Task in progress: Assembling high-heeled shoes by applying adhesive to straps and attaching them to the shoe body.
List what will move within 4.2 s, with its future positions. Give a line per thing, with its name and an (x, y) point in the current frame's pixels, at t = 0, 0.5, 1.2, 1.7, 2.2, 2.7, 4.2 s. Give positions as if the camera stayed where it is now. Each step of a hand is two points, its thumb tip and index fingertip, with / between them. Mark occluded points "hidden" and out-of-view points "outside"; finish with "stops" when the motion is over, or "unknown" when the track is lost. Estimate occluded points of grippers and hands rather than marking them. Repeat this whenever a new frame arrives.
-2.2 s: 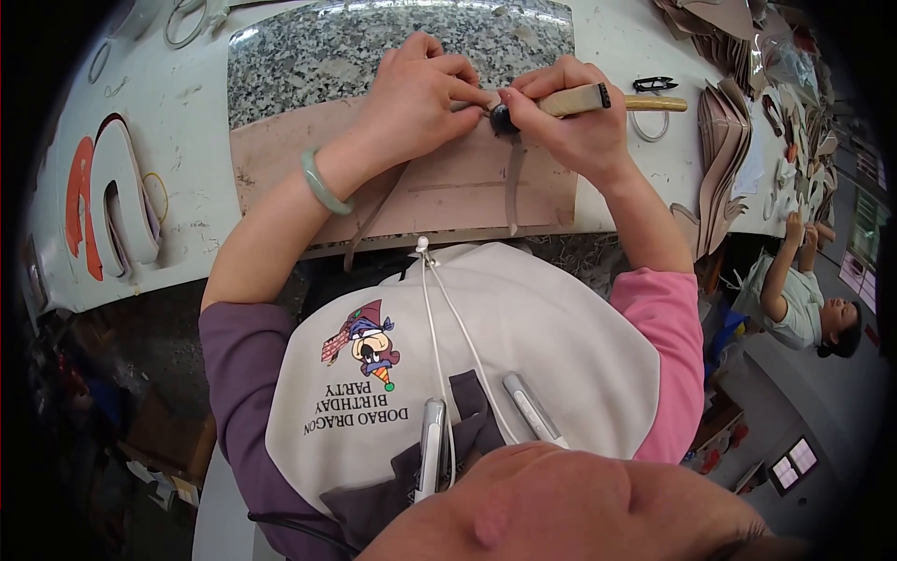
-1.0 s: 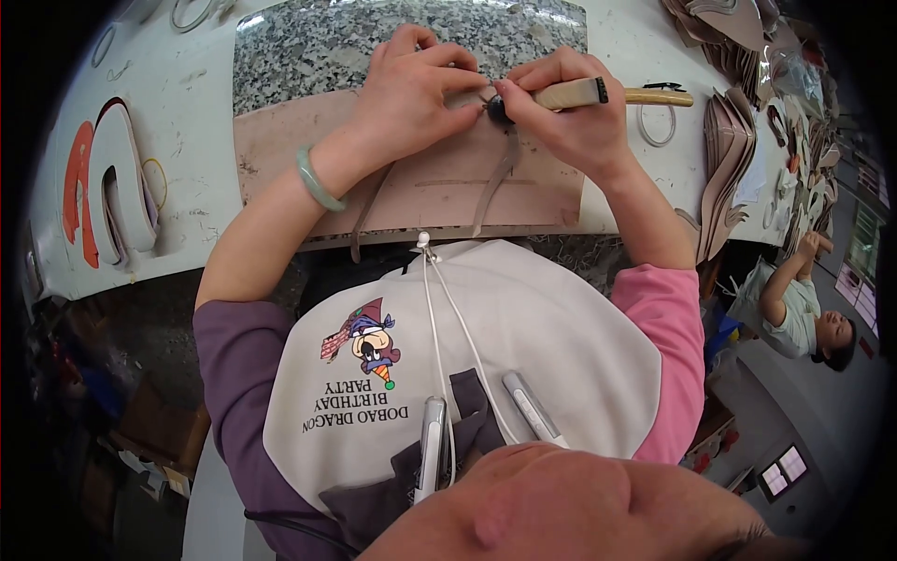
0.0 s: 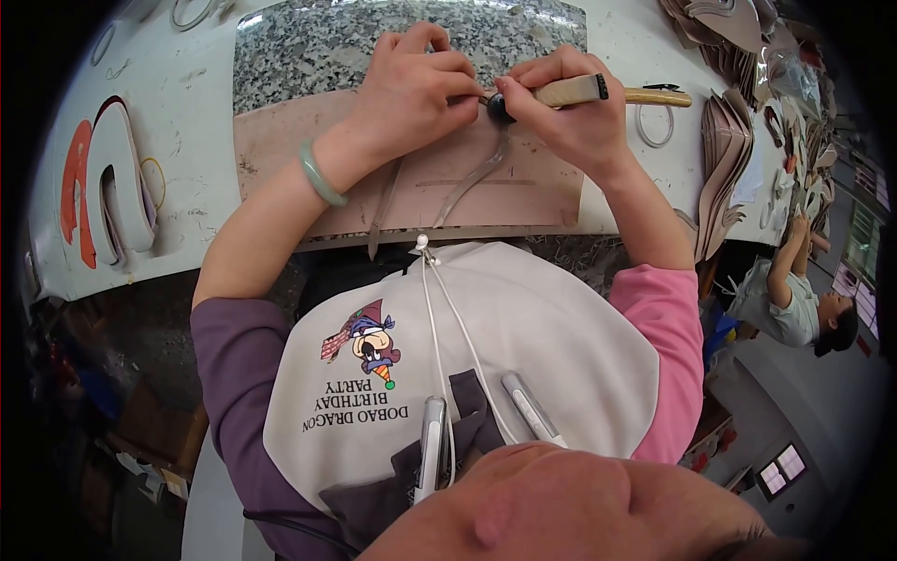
hammer with wooden handle: (597, 93) (627, 108) (619, 124) (622, 119) (606, 103) (590, 90) (560, 74)
thin curved beige strap: (485, 95) (494, 109) (505, 123) (501, 118) (498, 116) (489, 109) (470, 108)
left hand: (470, 92)/(473, 92) (479, 102)/(483, 101) (490, 118)/(490, 114) (488, 107)/(490, 107) (476, 105)/(479, 107) (461, 103)/(463, 102) (441, 106)/(446, 105)
right hand: (511, 90)/(528, 92) (533, 105)/(554, 109) (532, 121)/(552, 123) (531, 111)/(550, 114) (526, 96)/(543, 103) (505, 84)/(526, 87) (479, 79)/(498, 77)

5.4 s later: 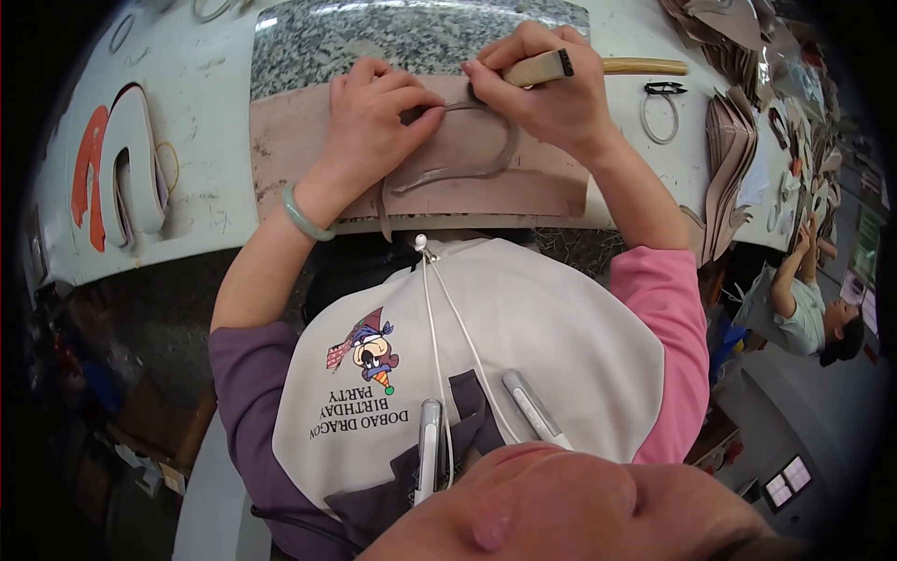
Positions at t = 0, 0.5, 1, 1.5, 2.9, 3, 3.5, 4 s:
hammer with wooden handle: (563, 66) (687, 41) (659, 24) stops
thin curved beige strap: (476, 107) (505, 70) (501, 16) outside stops
glossy beige shoe upper: hidden hidden hidden hidden hidden (230, 61) (286, 116) (318, 122)
left hand: (431, 111)/(432, 107) (466, 61)/(471, 58) (422, 85)/(429, 61) (380, 43)/(388, 30) (378, 92)/(398, 38) (380, 142)/(397, 79) (369, 160)/(371, 140) (379, 178)/(373, 160)
right hand: (474, 72)/(490, 77) outside (634, 84)/(636, 83) (543, 128)/(547, 120) (630, 13)/outside (460, 47)/(414, 9) (402, 140)/(385, 138) (434, 153)/(418, 151)

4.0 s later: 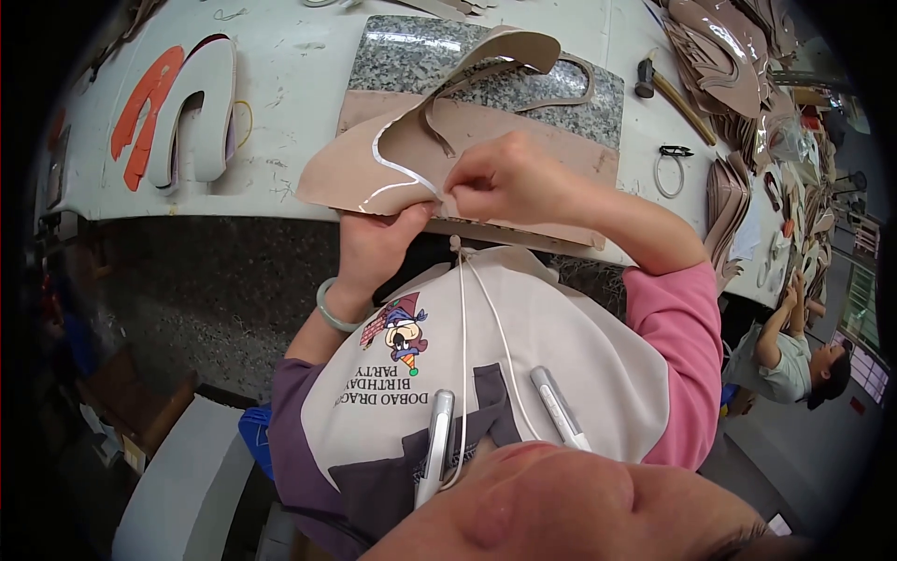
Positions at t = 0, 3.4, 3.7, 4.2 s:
thin curved beige strap: (572, 60) (697, 84) (693, 130) (670, 121)
glossy beige shoe upper: (376, 143) (464, 18) (491, 56) (506, 69)
left hand: (418, 204)/(416, 188) outside outside (461, 51)/(502, 16)
right hand: (471, 191)/(457, 186) (689, 64)/(676, 52) (666, 66)/(637, 44) (611, 81)/(581, 51)

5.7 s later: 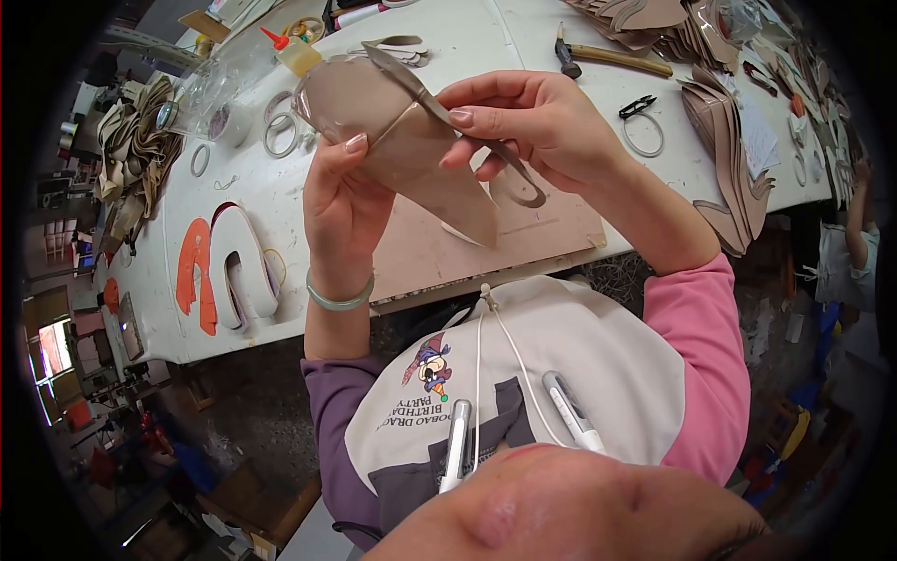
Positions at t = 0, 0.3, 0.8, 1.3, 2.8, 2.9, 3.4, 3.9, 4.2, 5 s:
thin curved beige strap: (455, 126) (452, 118) (450, 118) (457, 122) (471, 120) (469, 122) (470, 130) (474, 122) (477, 116) (473, 126)
glossy beige shoe upper: (399, 140) (400, 132) (389, 121) (405, 132) (424, 126) (425, 115) (431, 118) (436, 109) stops
left hand: (354, 148)/(365, 106) (339, 135)/(364, 102) (323, 118)/(349, 84) (388, 132)/(388, 100) (444, 158)/(421, 109) (441, 155)/(418, 102) (446, 161)/(420, 95) (445, 163)/(423, 89) (444, 166)/(426, 95) (438, 152)/(424, 87)
right hand: (460, 112)/(440, 105) (460, 117)/(441, 118) (457, 112)/(439, 119) (461, 110)/(447, 121) (484, 124)/(469, 127) (484, 130)/(469, 132) (490, 142)/(476, 145) (498, 149)/(484, 150) (500, 147)/(488, 150) (491, 152)/(480, 160)

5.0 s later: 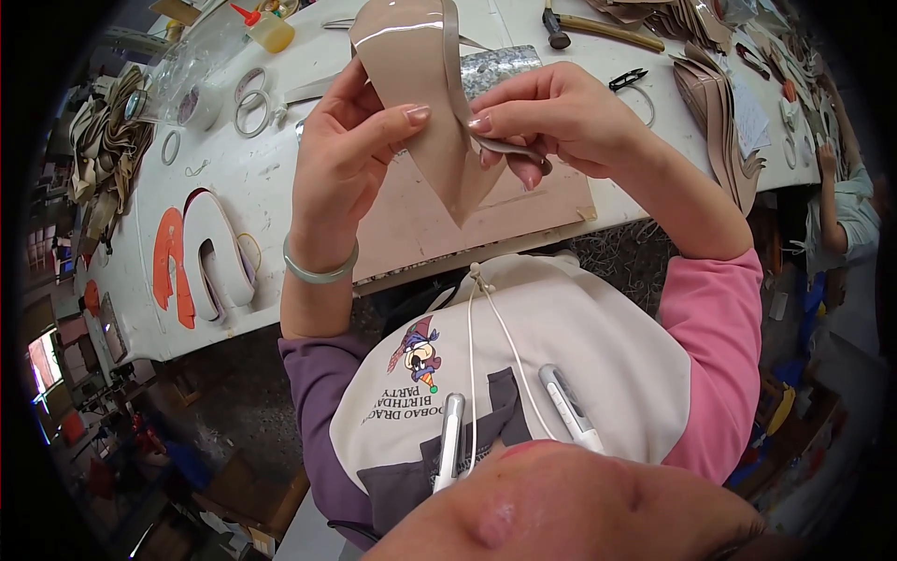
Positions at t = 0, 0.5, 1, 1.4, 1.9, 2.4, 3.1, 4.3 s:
glossy beige shoe upper: (418, 77) (422, 86) (426, 87) (423, 89) (422, 90) (409, 95) stops
left hand: (418, 121)/(402, 52) (433, 135)/(395, 48) (438, 135)/(398, 46) (437, 132)/(400, 55) (434, 125)/(405, 50) (421, 125)/(392, 50) (421, 139)/(397, 67) (415, 138)/(398, 72)
right hand: (478, 120)/(465, 128) (493, 99)/(464, 103) (477, 104)/(455, 106) (467, 93)/(453, 102) (467, 77)/(457, 95) (453, 93)/(442, 106) (463, 100)/(448, 106) (529, 85)/(499, 81)

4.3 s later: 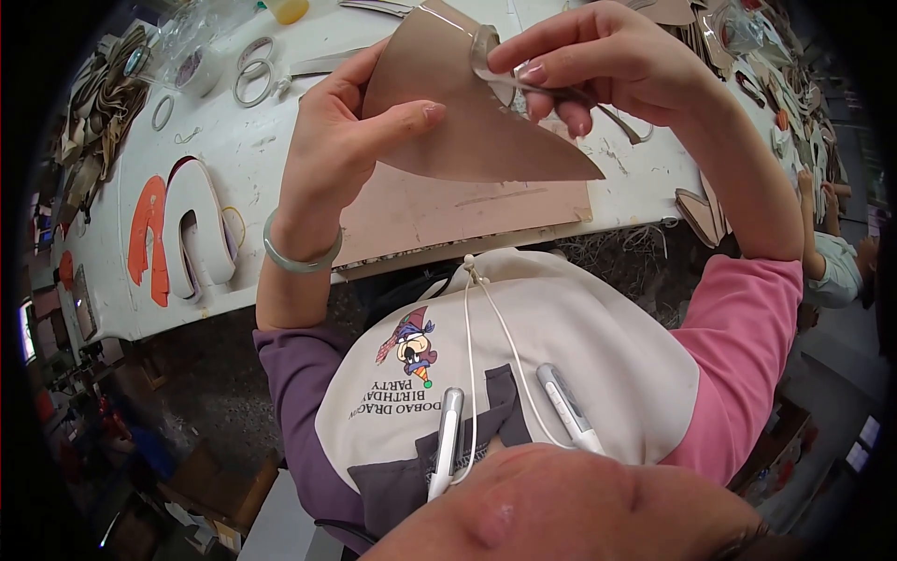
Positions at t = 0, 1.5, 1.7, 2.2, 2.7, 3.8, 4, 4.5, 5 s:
thin curved beige strap: (484, 59) (348, 158) (348, 157) (348, 158) (347, 161) (771, 202) (677, 168) (456, 144) (431, 184)
glossy beige shoe upper: (435, 77) (315, 189) (315, 188) (319, 189) hidden (340, 139) (327, 130) (324, 139) (324, 139)
left hand: (435, 116)/(424, 49) (328, 239)/(316, 223) stops
right hand: (556, 81)/(524, 73) (359, 184)/(360, 205) (358, 185)/(358, 206) (364, 194)/(361, 203) (365, 201)/(360, 205) (814, 195)/(808, 199) (619, 168)/(614, 158) (447, 173)/(435, 163) (431, 178)/(418, 176)

